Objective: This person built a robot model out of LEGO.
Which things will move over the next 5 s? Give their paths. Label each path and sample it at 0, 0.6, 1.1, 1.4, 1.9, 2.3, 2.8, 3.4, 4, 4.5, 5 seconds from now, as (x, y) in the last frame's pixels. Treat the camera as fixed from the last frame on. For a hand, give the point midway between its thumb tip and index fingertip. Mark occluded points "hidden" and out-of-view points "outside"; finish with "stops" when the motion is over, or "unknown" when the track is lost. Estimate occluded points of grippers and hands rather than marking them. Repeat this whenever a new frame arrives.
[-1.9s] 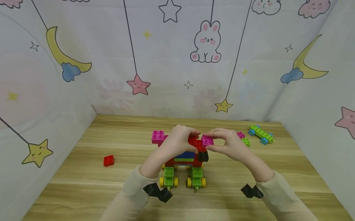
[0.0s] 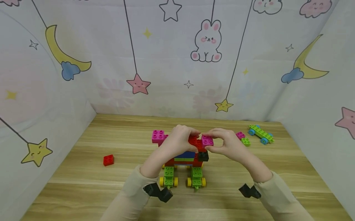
pink square brick: (240, 135) (240, 135) (240, 135) (240, 135) (240, 135) (240, 135) (240, 135) (239, 136) (238, 134) (233, 127) (226, 122)
left hand: (197, 141) (199, 140) (206, 138) (206, 139) (206, 140) stops
right hand: (201, 141) (206, 138) (222, 128) (230, 124) (237, 125) (238, 126) (236, 131) (234, 134) (234, 133) (229, 125) (222, 121)

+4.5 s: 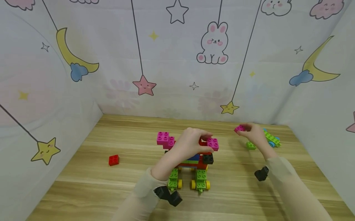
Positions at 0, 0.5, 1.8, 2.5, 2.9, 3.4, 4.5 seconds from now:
pink square brick: (240, 130) (233, 125) (220, 140) stops
right hand: (235, 128) (228, 123) (214, 139) stops

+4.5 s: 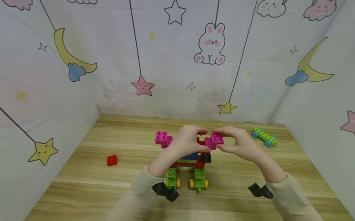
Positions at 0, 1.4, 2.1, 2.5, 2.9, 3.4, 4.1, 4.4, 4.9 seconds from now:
red square brick: (112, 160) (112, 160) (112, 160) (112, 160) (113, 156) (133, 131) (173, 128) (185, 132) (189, 136)
left hand: (207, 140) (130, 128) (118, 155) (116, 159) (116, 155) (135, 131) (175, 128) (186, 131) (191, 137)

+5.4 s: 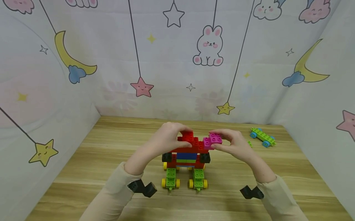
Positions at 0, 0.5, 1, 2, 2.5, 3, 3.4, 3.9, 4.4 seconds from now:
left hand: (189, 139) (189, 139) (188, 139) (188, 134) (183, 134) (184, 137) stops
right hand: (207, 138) (207, 138) (207, 138) (189, 135) (188, 137) (188, 137) (187, 138) (187, 138) (195, 130)

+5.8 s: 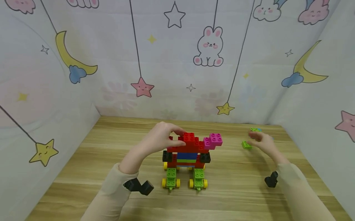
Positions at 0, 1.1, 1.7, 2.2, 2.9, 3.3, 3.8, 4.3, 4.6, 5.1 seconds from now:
lime green square brick: (246, 145) (238, 126) (206, 118) (193, 125) (190, 131) (189, 132) stops
left hand: (183, 139) (183, 139) (182, 127) (183, 125) (184, 131) (184, 133) stops
right hand: (243, 137) (233, 125) (203, 117) (190, 124) (186, 130) (187, 132) (188, 133) (188, 134) (188, 134) (193, 129)

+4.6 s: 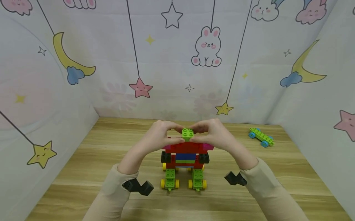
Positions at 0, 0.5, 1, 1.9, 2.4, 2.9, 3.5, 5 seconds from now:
green car base with blue wheels: (261, 137) (261, 137) (261, 137) (261, 137) (261, 137) (262, 134) (262, 133) (222, 115)
left hand: (182, 136) (181, 135) (181, 136) (181, 137) (181, 137) (181, 137) (181, 137) (180, 124)
right hand: (186, 134) (191, 130) (223, 115) (256, 119) (258, 126) (258, 133) (258, 135) (215, 116)

